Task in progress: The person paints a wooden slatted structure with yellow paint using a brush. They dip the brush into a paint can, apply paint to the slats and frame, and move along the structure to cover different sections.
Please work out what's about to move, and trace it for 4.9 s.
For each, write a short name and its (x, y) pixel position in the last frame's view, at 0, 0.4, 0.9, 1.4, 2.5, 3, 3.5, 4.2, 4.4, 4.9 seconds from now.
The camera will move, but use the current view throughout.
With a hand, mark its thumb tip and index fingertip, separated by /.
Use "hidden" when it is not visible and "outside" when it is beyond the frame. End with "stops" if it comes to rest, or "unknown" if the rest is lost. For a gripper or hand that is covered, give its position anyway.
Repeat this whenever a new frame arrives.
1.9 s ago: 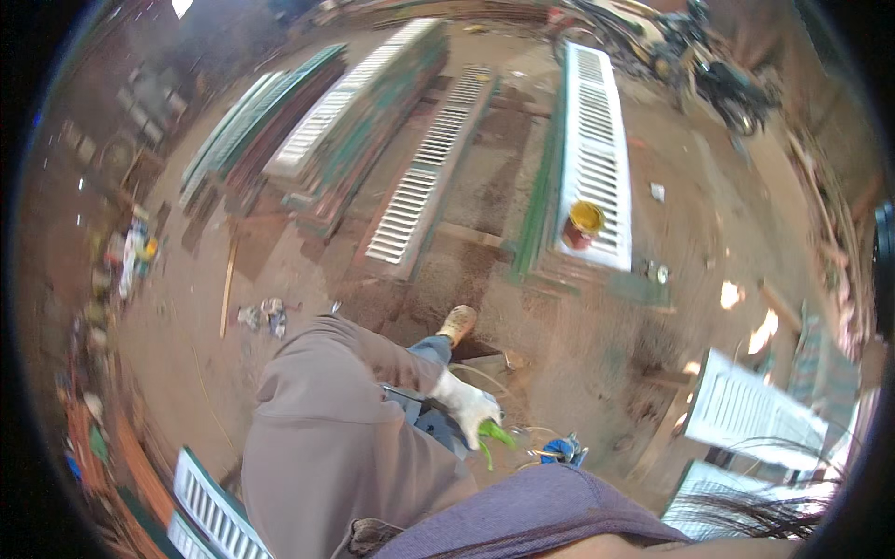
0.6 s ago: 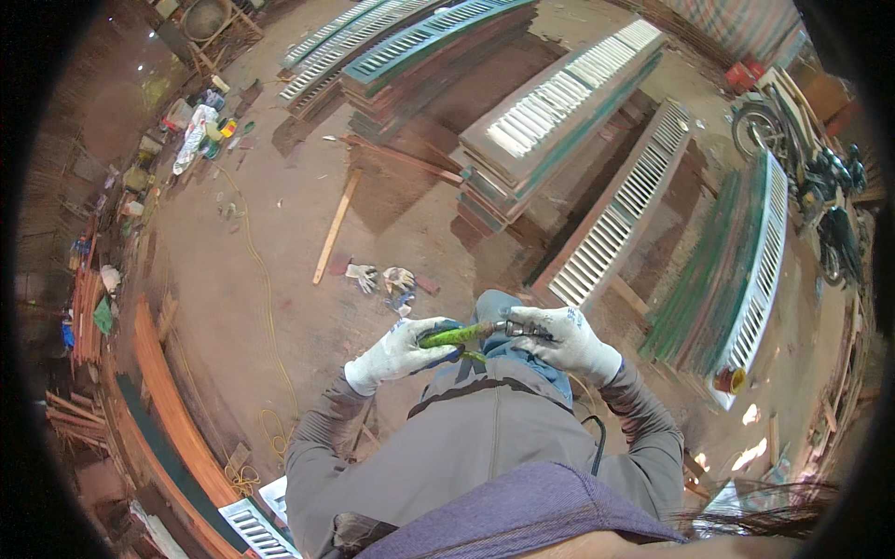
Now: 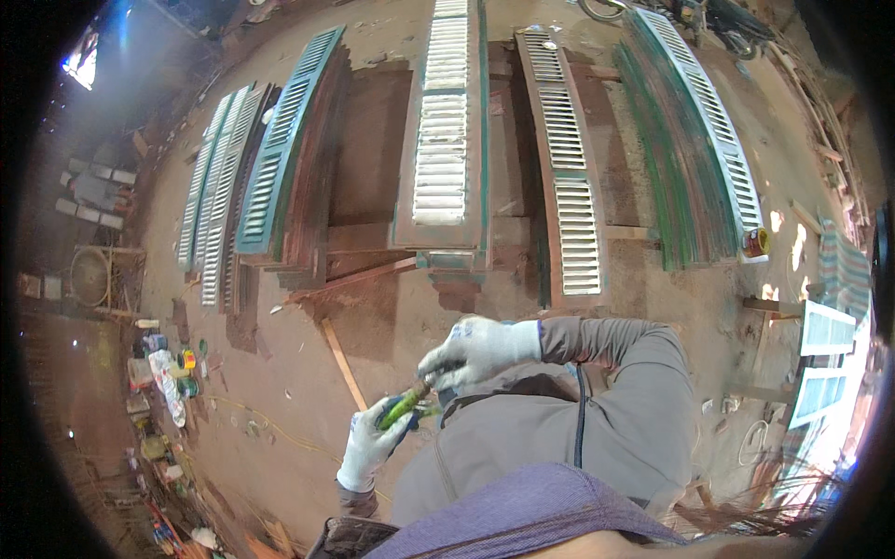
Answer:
green air blow gun with hose: (401, 407) (321, 379) (255, 330) (438, 253) (452, 135) (438, 15) outside (427, 112) (385, 227) (409, 141)
left hand: (410, 414)/(411, 406) (330, 388)/(334, 389) (245, 337)/(245, 326) (263, 245)/(267, 236) (287, 212)/(288, 224) (317, 42)/(324, 45) (299, 112)/(299, 120) (362, 53)/(362, 59) (360, 79)/(367, 78) (399, 58)/(404, 61)
right hand: (442, 386)/(428, 375) (363, 369)/(361, 360) (263, 344)/(254, 317) (432, 257)/(449, 262) (443, 130)/(461, 144) (432, 15)/(443, 22) outside (425, 101)/(417, 128) (391, 210)/(378, 231) (407, 130)/(397, 149)

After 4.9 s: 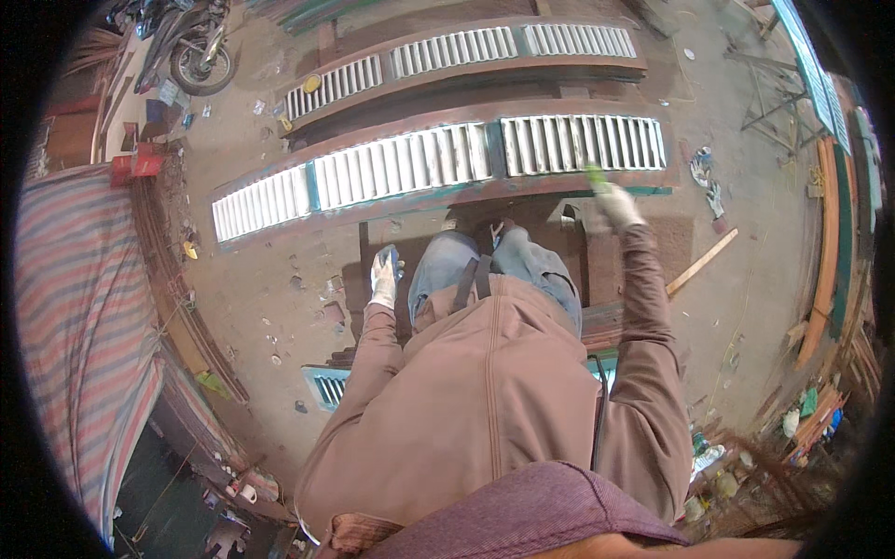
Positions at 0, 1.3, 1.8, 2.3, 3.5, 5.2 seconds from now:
green air blow gun with hose: (596, 176) (552, 148) (654, 151) (234, 225) (719, 258) hidden
left hand: (390, 251)/(390, 246) (375, 254)/(379, 258) (435, 239)/(431, 239) (387, 316)/(391, 316) (570, 216)/(553, 200) (675, 148)/(676, 149)
right hand: (592, 176)/(594, 196) (548, 147)/(560, 166) (655, 155)/(659, 152) (244, 228)/(251, 220) (721, 272)/(729, 265) unknown

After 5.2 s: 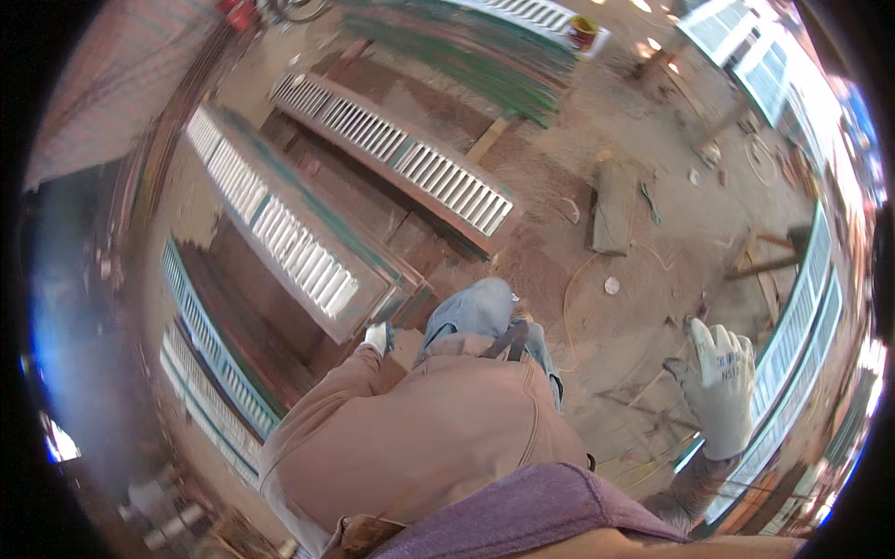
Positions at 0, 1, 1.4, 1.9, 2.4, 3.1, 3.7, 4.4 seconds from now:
open red and yellow paint can: (582, 32) (582, 32) (600, 53) (605, 53) (536, 16) (341, 9) (299, 63) (214, 116)
thin wooden stir stick: hidden hidden hidden hidden hidden (343, 3) (292, 68) (202, 125)
left hand: (412, 327)/(413, 329) (495, 301)/(493, 304) (554, 254)/(548, 256) (556, 239)/(554, 239) (425, 109)/(426, 120) (351, 19)/(344, 37) (313, 68)/(317, 72) (214, 130)/(220, 140)
right hand: (676, 372)/(701, 328) (590, 67)/(584, 77) (598, 67)/(588, 69) (604, 68)/(598, 71) (552, 27)/(549, 31) (352, 7)/(355, 14) (314, 40)/(312, 41) (310, 89)/(306, 94)

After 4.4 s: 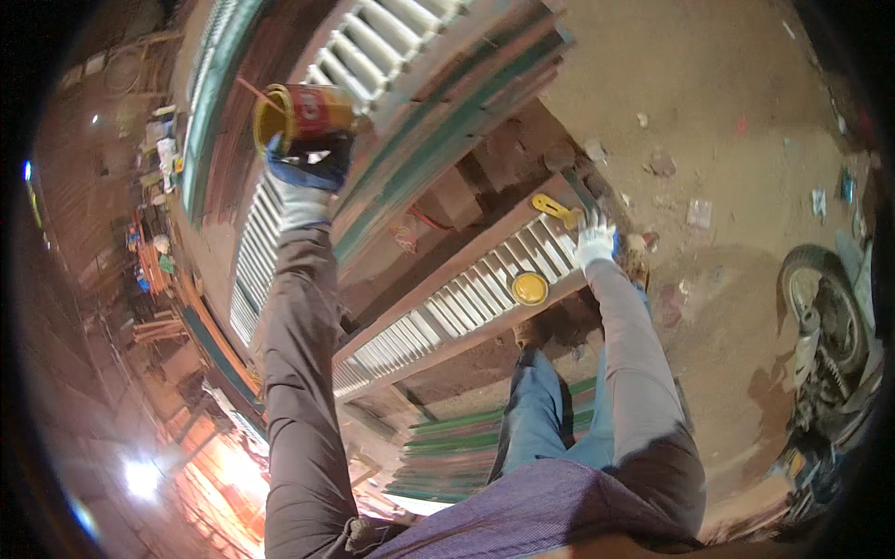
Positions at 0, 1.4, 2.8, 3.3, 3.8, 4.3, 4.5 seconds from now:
open red and yellow paint can: (303, 120) (317, 105) stops
yellow-handled putty knife: (562, 212) (646, 204) (594, 241) (590, 304) (618, 259) (641, 287) (636, 290)
thin wooden stir stick: (257, 92) (279, 82) stops
left hand: (278, 137)/(305, 118) (479, 55)/(475, 2) (482, 54)/(479, 3) (482, 54)/(476, 5) (477, 51)/(470, 3) stops
right hand: (573, 241)/(580, 216) (630, 205)/(633, 196) (590, 253)/(595, 239) (578, 303)/(579, 295) (609, 247)/(610, 251) (627, 285)/(628, 283) (622, 284)/(623, 285)

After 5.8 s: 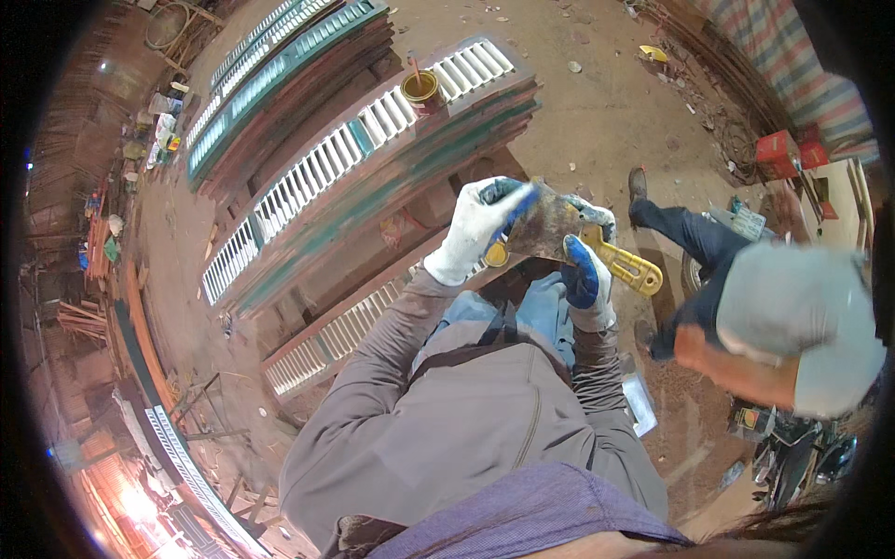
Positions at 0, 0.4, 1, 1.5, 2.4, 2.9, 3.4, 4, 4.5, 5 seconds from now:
yellow-handled putty knife: (594, 246) (624, 243) (732, 194) (716, 141) outside outside (526, 2) (441, 72) (443, 82) (477, 41)
thin wooden stir stick: (417, 73) (417, 73) (417, 73) (417, 73) (417, 73) (419, 88) (420, 104) (415, 96) (423, 97) (432, 137)
left hand: (528, 190)/(533, 189) (577, 225)/(582, 213) (702, 165)/(698, 156) (681, 129)/(672, 118) (460, 92)/(430, 105) (418, 96)/(409, 109) (420, 104)/(419, 111) (412, 94)/(410, 98) (426, 84)/(419, 87) (437, 105)/(412, 132)
right hand: (580, 241)/(573, 218) (664, 240)/(626, 212) (739, 194)/(718, 188) (726, 139)/(704, 132) outside outside (523, 5)/(515, 9) (436, 75)/(436, 81) (451, 97)/(441, 97) (477, 44)/(471, 51)

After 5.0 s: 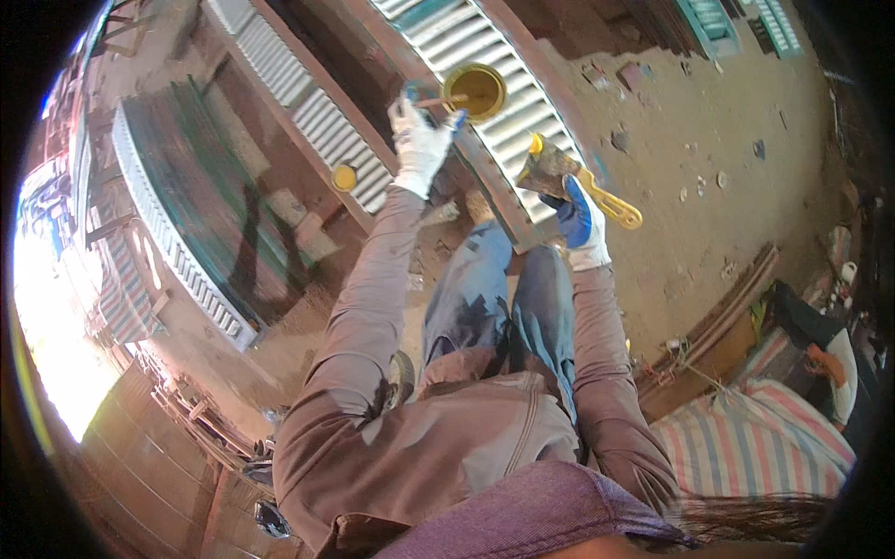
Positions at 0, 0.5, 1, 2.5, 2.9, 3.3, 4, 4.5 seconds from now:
yellow-handled putty knife: (579, 183) (611, 234) (576, 230) (611, 216) (546, 263) (567, 246) (509, 264) (516, 260)
thin wooden stir stick: (442, 101) (394, 83) hidden hidden hidden hidden hidden hidden
left hand: (458, 116)/(409, 87) (440, 287)/(410, 278) (453, 326)/(435, 318) (445, 317)/(438, 309) (452, 309)/(446, 302) (463, 306)/(453, 300) (352, 296)/(352, 291) (382, 289)/(382, 282)
right hand: (569, 183)/(565, 168) (612, 228)/(612, 211) (579, 237)/(577, 217) (607, 218)/(610, 205) (543, 260)/(542, 249) (557, 245)/(559, 230) (515, 255)/(517, 236) (520, 254)/(524, 234)

